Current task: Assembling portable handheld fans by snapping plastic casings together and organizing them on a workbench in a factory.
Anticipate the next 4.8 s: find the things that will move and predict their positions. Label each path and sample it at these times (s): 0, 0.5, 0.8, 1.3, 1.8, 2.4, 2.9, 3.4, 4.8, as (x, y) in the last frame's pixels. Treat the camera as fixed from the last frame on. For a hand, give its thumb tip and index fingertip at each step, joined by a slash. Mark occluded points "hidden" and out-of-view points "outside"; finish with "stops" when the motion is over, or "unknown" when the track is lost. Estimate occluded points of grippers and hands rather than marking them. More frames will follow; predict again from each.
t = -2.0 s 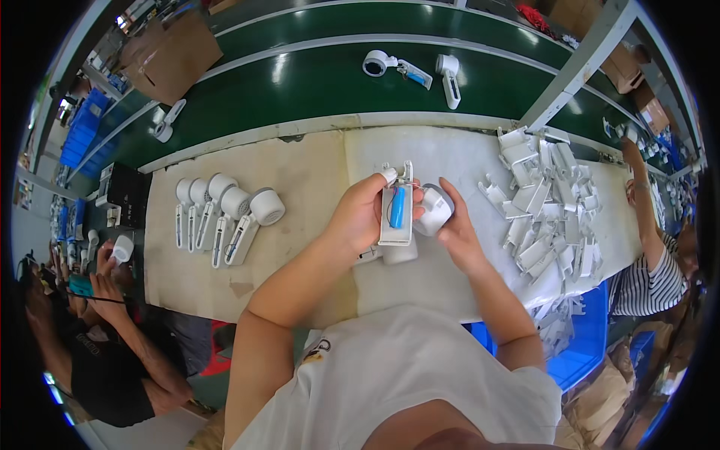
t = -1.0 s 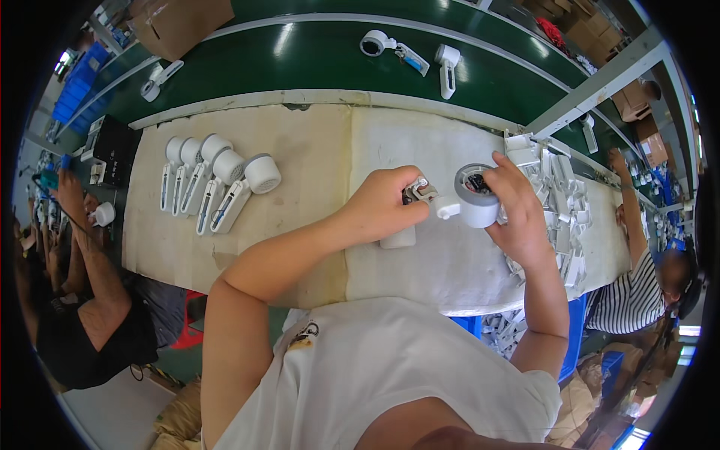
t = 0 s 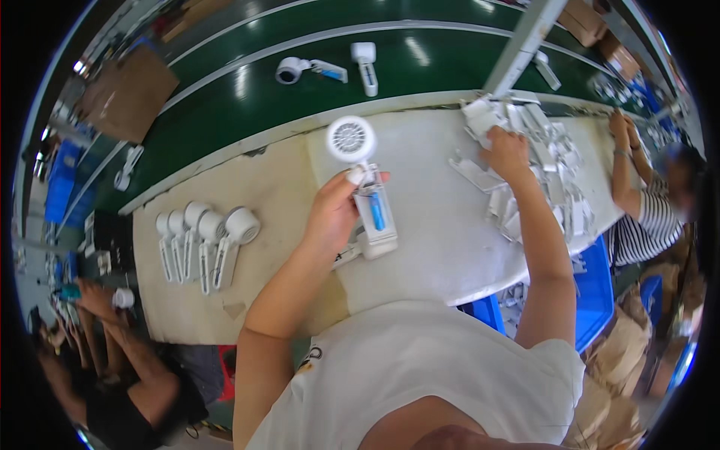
white handheld fan: (364, 180) (335, 175) (338, 176) (333, 177) (328, 188) (285, 203) (244, 254) (187, 238) (167, 253)
white handheld fan: (308, 70) (308, 70) (308, 70) (308, 70) (308, 70) (308, 70) (308, 70) (308, 70) (364, 198)
white handheld fan: (366, 66) (366, 66) (366, 66) (366, 66) (366, 66) (366, 66) (366, 66) (282, 83) (234, 102)
white plastic handle cover: (484, 126) (425, 195) (439, 186) (432, 165) (407, 174) (365, 191) hidden hidden hidden
white handheld fan: (234, 241) (234, 241) (234, 241) (234, 241) (234, 241) (234, 241) (234, 241) (173, 226) hidden
white handheld fan: (209, 244) (209, 244) (209, 244) (209, 244) (209, 244) (209, 244) (209, 244) (160, 238) hidden
white handheld fan: (193, 233) (193, 233) (193, 233) (193, 233) (193, 233) (193, 233) (193, 233) (147, 235) hidden
white handheld fan: (178, 238) (178, 238) (178, 238) (178, 238) (178, 238) (178, 238) (178, 238) (138, 253) hidden
white handheld fan: (164, 241) (164, 241) (164, 241) (164, 241) (164, 241) (164, 241) (164, 241) (129, 260) hidden
left hand: (349, 170)/(368, 166) (337, 172)/(350, 162) (339, 172)/(349, 164) (335, 175)/(344, 164) (343, 191)/(342, 175) (321, 194)/(323, 161) (258, 260)/(247, 246) (195, 254)/(183, 244) (343, 196)/(351, 196)
right hand: (485, 148)/(492, 137) (437, 208)/(432, 182) (433, 202)/(430, 168) (409, 179)/(415, 147) (363, 203)/(352, 155) (375, 205)/(390, 209) (377, 195)/(368, 179) (298, 111)/(294, 104) (406, 178)/(392, 148)

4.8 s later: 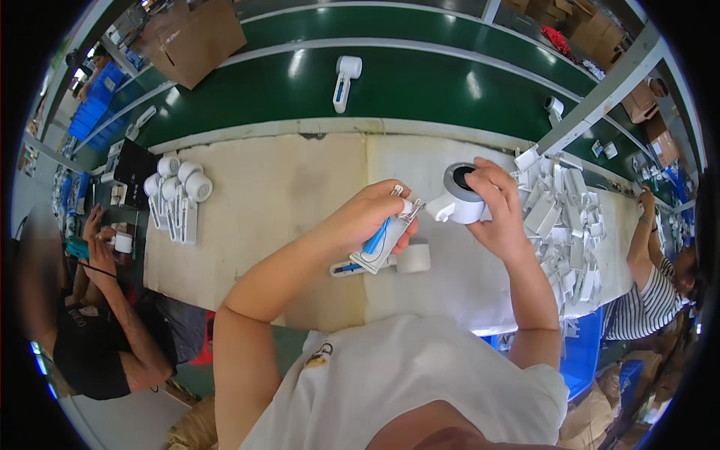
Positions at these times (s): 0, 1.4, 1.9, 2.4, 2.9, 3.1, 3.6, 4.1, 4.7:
white handheld fan: (425, 214) (445, 218) (425, 227) (409, 187) (393, 181) (383, 184) (392, 181) (269, 154) (238, 194)
white handheld fan: (394, 261) (394, 261) (394, 261) (394, 261) (394, 261) (394, 261) (394, 261) (386, 258) (391, 220)
left hand: (406, 205)/(412, 208) (425, 234)/(423, 216) (432, 240)/(432, 237) (418, 187)/(429, 182) (411, 196)/(408, 173) (406, 194)/(393, 168) (399, 188)/(399, 155) (265, 174)/(259, 162) (396, 237)/(384, 220)
right hand: (463, 207)/(466, 178) (473, 238)/(459, 194) (476, 230)/(472, 190) (538, 214)/(552, 189) (435, 219)/(445, 175) (428, 219)/(438, 175) (434, 221)/(450, 225) (410, 265)/(410, 225) (420, 219)/(391, 193)

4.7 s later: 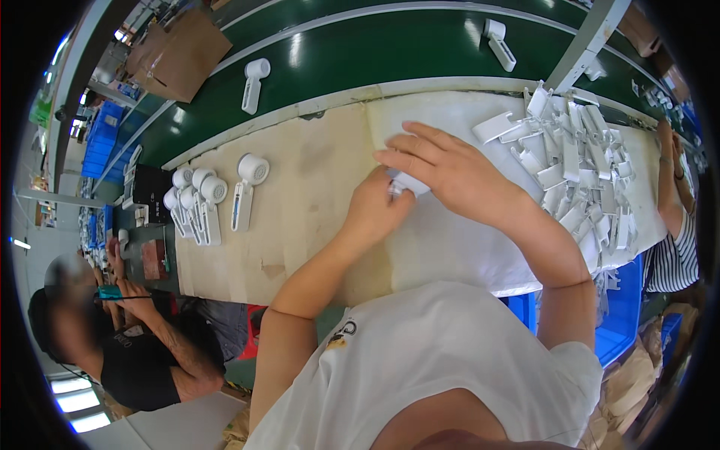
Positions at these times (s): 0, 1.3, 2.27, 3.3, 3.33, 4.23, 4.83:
white handheld fan: (407, 183) (442, 188) (449, 188) (467, 176) (467, 176) (457, 198) (471, 191)
left hand: (413, 200)/(398, 185) (427, 209)/(427, 197) (432, 189)/(432, 184) (449, 181)/(447, 178) (451, 183)/(447, 180) (437, 194)/(449, 194) (444, 202)/(444, 196)
right hand: (431, 177)/(392, 155) (457, 217)/(456, 156) (497, 185)/(468, 154) (515, 171)/(474, 156) (513, 174)/(474, 156) (506, 190)/(481, 156) (500, 186)/(511, 166)

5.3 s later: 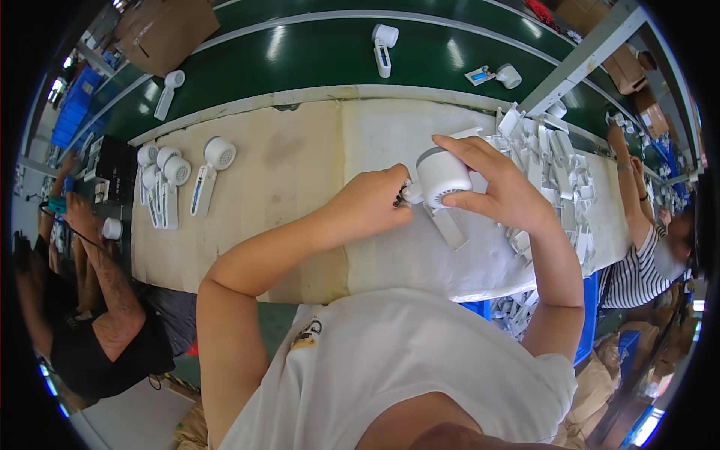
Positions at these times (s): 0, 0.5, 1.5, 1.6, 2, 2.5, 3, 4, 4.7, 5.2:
white handheld fan: (430, 184) (412, 188) (377, 169) (377, 174) (353, 154) (352, 165) (336, 150) (207, 176) stops
white handheld fan: (495, 77) (495, 77) (495, 77) (495, 77) (495, 77) (495, 77) (495, 77) (495, 77) (403, 130) (413, 204)
white plastic handle cover: (449, 227) (449, 227) (428, 162) (427, 162) (444, 151) (384, 159) (381, 162) hidden hidden hidden
left hand: (404, 209)/(400, 188) (407, 195)/(405, 196) (385, 192)/(388, 173) (383, 194)/(385, 177) (359, 162)/(365, 140) (369, 174)/(364, 151) (337, 155)/(340, 130) (202, 196)/(184, 177) (355, 120)/(387, 135) (408, 203)/(425, 201)
right hand: (451, 202)/(442, 138) (430, 178)/(424, 135) (412, 182)/(416, 155) (410, 182)/(415, 156) (414, 168)/(431, 127) (386, 189)/(387, 122) (382, 182)/(389, 185) (360, 56)/(350, 37) (440, 127)/(412, 117) (449, 190)/(420, 166)

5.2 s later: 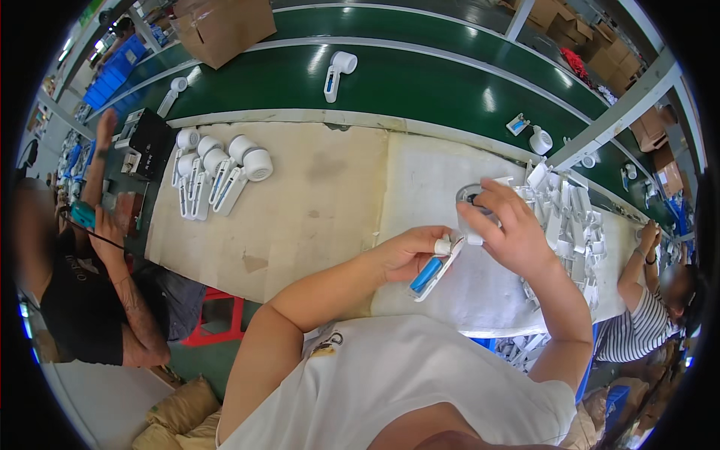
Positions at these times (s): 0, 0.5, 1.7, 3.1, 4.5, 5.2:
white handheld fan: (456, 240) (446, 232) (463, 254) (408, 170) (393, 163) (276, 177)
white handheld fan: (530, 133) (530, 133) (530, 133) (530, 133) (530, 133) (450, 106)
white plastic handle cover: hidden hidden (508, 184) (484, 172) (430, 178) hidden
left hand: (443, 238)/(456, 239) (433, 211)/(444, 216) (425, 275)/(423, 261) (400, 173)/(408, 164) (386, 167)/(389, 150) (272, 192)/(263, 175)
right hand: (481, 232)/(462, 207) (480, 252)/(479, 207) (462, 271)/(453, 228) (472, 182)/(491, 148) (433, 197)/(441, 177) (451, 122)/(469, 102)

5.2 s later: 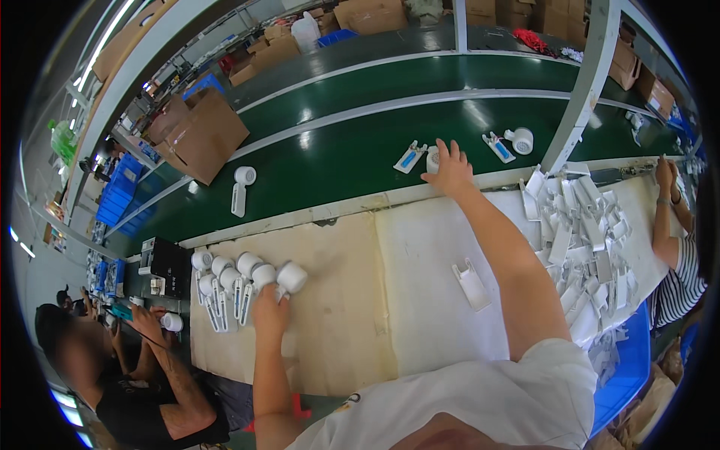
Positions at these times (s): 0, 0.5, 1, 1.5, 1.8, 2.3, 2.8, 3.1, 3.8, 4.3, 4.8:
white handheld fan: (423, 159) (407, 257) (421, 310) (441, 308) (438, 306) (448, 322) (407, 286) (400, 271) (387, 282) (372, 271) (305, 293)
white handheld fan: (510, 143) (510, 143) (510, 143) (510, 143) (510, 143) (510, 143) (510, 143) (510, 143) (510, 143) (510, 143) (430, 151)
white plastic handle cover: (471, 285) (471, 285) (471, 285) (471, 285) (471, 285) (471, 285) (468, 272) (443, 272) (418, 277) hidden hidden
left hand: (287, 297)/(275, 284) (362, 237)/(393, 239) (407, 272)/(418, 272) (430, 295)/(439, 290) (432, 304)/(435, 292) (441, 330)/(436, 314) (410, 275)/(423, 271) (401, 264)/(408, 251) (384, 271)/(381, 251) (363, 285)/(356, 265) (317, 296)/(309, 281)
right hand: (430, 175)/(440, 146) (454, 231)/(427, 242) (463, 290)/(451, 261) (491, 287)/(469, 286) (488, 290)/(464, 291) (472, 322)/(451, 291) (474, 276)/(475, 252) (448, 283)/(447, 248) (436, 290)/(437, 267) (418, 281)/(421, 267) (448, 161)/(443, 131)

